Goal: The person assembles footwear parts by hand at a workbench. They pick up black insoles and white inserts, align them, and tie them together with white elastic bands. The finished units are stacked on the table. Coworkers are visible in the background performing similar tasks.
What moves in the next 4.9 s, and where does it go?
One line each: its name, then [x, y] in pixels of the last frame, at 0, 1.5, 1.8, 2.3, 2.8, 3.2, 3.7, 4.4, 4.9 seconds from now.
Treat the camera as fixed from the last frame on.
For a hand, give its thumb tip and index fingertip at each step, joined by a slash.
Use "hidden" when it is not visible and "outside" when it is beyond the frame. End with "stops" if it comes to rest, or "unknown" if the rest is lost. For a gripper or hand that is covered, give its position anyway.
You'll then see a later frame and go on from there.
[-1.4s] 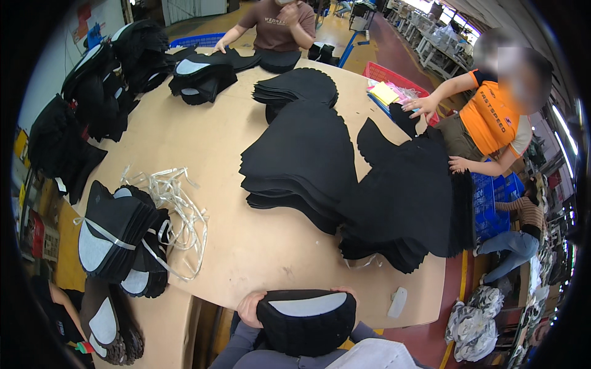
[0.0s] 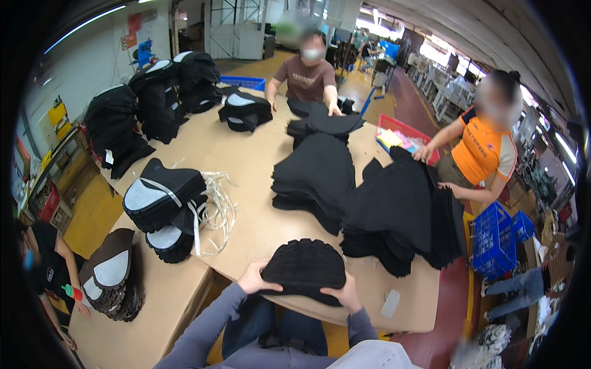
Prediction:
stack of black shoe pieces with white inserts: [304, 270] [281, 263] [279, 271] [278, 270] [280, 270] [279, 270] [279, 269] [276, 270] [267, 257]
left hand: [282, 285]/[282, 266] [280, 302]/[279, 281] [281, 303]/[274, 278] [273, 303]/[274, 283] [273, 304]/[273, 284] [269, 303]/[271, 284] [270, 304]/[272, 287] [267, 306]/[267, 288] [272, 292]/[270, 280]
right hand: [322, 287]/[330, 267] [293, 258]/[294, 238] [307, 272]/[312, 252] [301, 281]/[303, 270] [304, 280]/[312, 267] [286, 280]/[301, 264] [296, 278]/[298, 267] [288, 282]/[289, 266] [219, 330]/[191, 323]

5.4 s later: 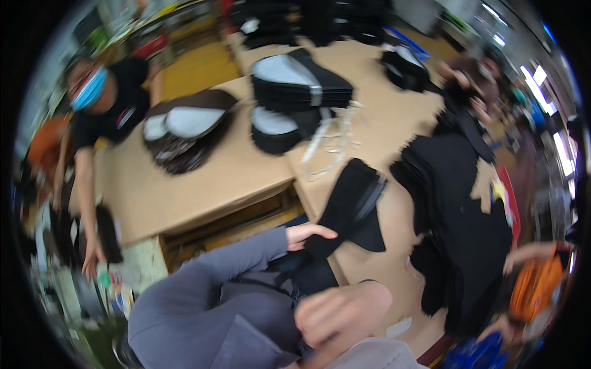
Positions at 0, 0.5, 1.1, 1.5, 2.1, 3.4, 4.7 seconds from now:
stack of black shoe pieces with white inserts: [353, 208] [371, 226] [359, 222] [361, 208] [366, 204] [371, 250] [354, 252]
left hand: [336, 234]/[341, 230] [342, 263]/[351, 227] [329, 248]/[336, 232] [316, 228]/[325, 229] [316, 235]/[325, 229] [361, 237]/[373, 208] [347, 225]/[349, 217]
right hand: [325, 349]/[301, 358] [352, 239]/[376, 231] [365, 246]/[365, 243] [436, 279]/[432, 270] [496, 225]/[488, 231] [373, 267]/[407, 262] [382, 264]/[390, 262]

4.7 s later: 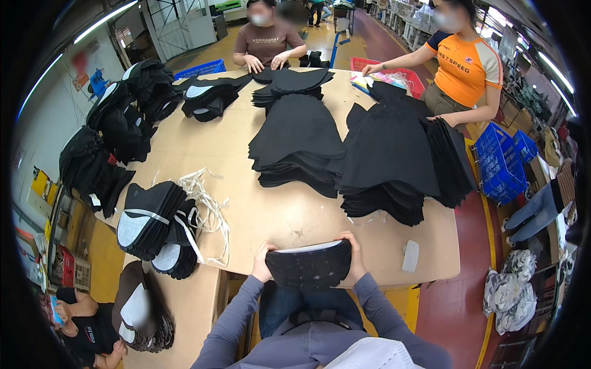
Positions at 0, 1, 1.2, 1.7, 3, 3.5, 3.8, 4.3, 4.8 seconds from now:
stack of black shoe pieces with white inserts: [308, 265] [295, 242] [287, 241] [271, 235] [278, 248] [281, 249] [285, 248] [292, 244] [298, 240]
left hand: [282, 258]/[276, 251] [263, 297]/[293, 275] [270, 302]/[292, 278] [284, 299]/[286, 276] [293, 288]/[290, 271] [295, 288]/[290, 271] [297, 289]/[292, 270] [301, 288]/[294, 270] [302, 288]/[294, 268]
right hand: [336, 246]/[339, 238] [320, 229]/[315, 213] [305, 226]/[304, 214] [290, 228]/[291, 218] [302, 255]/[298, 244] [302, 254]/[315, 232] [304, 255]/[304, 242] [309, 253]/[313, 234] [313, 251]/[313, 236]

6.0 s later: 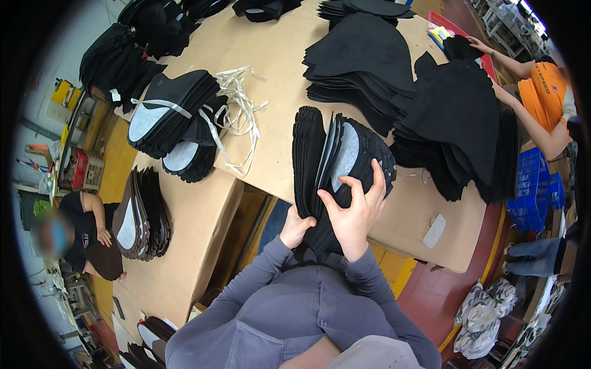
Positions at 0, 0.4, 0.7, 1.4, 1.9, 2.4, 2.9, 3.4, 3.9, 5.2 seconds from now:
stack of black shoe pieces with white inserts: [337, 170] [336, 170] [338, 168] [345, 167] [351, 166] [348, 167] [351, 168] [361, 169] [373, 184] [354, 157]
thin bunch of black shoe pieces: hidden hidden hidden hidden hidden hidden hidden [329, 158] [303, 87] [366, 57]
left hand: [313, 221]/[317, 196] [309, 220]/[315, 194] [309, 216]/[317, 195] [318, 219]/[319, 190] [320, 209]/[320, 186] [321, 205]/[322, 189] [328, 214]/[320, 184] [326, 212]/[317, 181] [287, 135]/[296, 149] [119, 241]/[107, 276]
right hand: [324, 190]/[344, 182] [322, 190]/[344, 183] [338, 192]/[343, 183] [339, 191]/[342, 182] [332, 188]/[345, 183] [338, 188]/[344, 182] [333, 190]/[347, 183] [349, 191]/[398, 175] [388, 208]/[403, 184] [343, 185]/[375, 158]

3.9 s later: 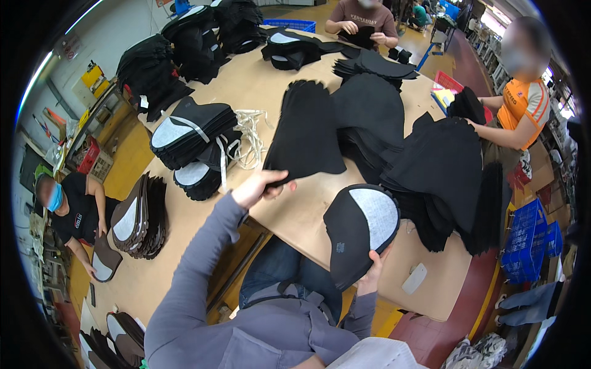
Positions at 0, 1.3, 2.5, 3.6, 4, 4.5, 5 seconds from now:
stack of black shoe pieces with white inserts: [360, 231] [341, 206] [309, 193] [313, 235] [324, 219] [339, 200] [322, 216]
thin bunch of black shoe pieces: [305, 134] [367, 113] stops
left hand: [287, 172]/[292, 186] [118, 227]/[95, 254] [286, 227]/[285, 207] [293, 226]/[294, 204] [299, 197]/[301, 186] [313, 199]/[308, 185] [299, 206]/[295, 189]
right hand: [371, 253]/[389, 234] [329, 225]/[361, 204] [302, 219]/[347, 201] [334, 243]/[355, 225] [339, 228]/[360, 218] [363, 216]/[379, 215] [353, 214]/[361, 211]

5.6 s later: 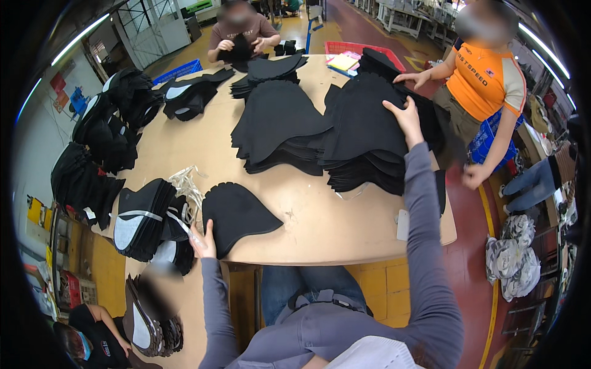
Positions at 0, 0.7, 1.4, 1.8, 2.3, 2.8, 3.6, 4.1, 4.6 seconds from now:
stack of black scalloped shoe pieces: [368, 129] [355, 151] [333, 202] [320, 214] [341, 207] [332, 218] [320, 209] [320, 230] [312, 228]
left hand: [207, 223]/[194, 225] [335, 158]/[341, 160] [319, 242]/[315, 227] [302, 230]/[294, 212] [306, 234]/[286, 189] [320, 239]/[307, 196] [312, 230]/[306, 217] [323, 234]/[295, 205] [314, 235]/[285, 206]
right hand: [377, 106]/[399, 98] [374, 153]/[389, 133] [370, 221]/[374, 194] [343, 236]/[341, 213] [362, 230]/[372, 201] [352, 238]/[365, 191] [382, 206]/[360, 194] [360, 207]/[354, 188] [294, 254]/[293, 210]

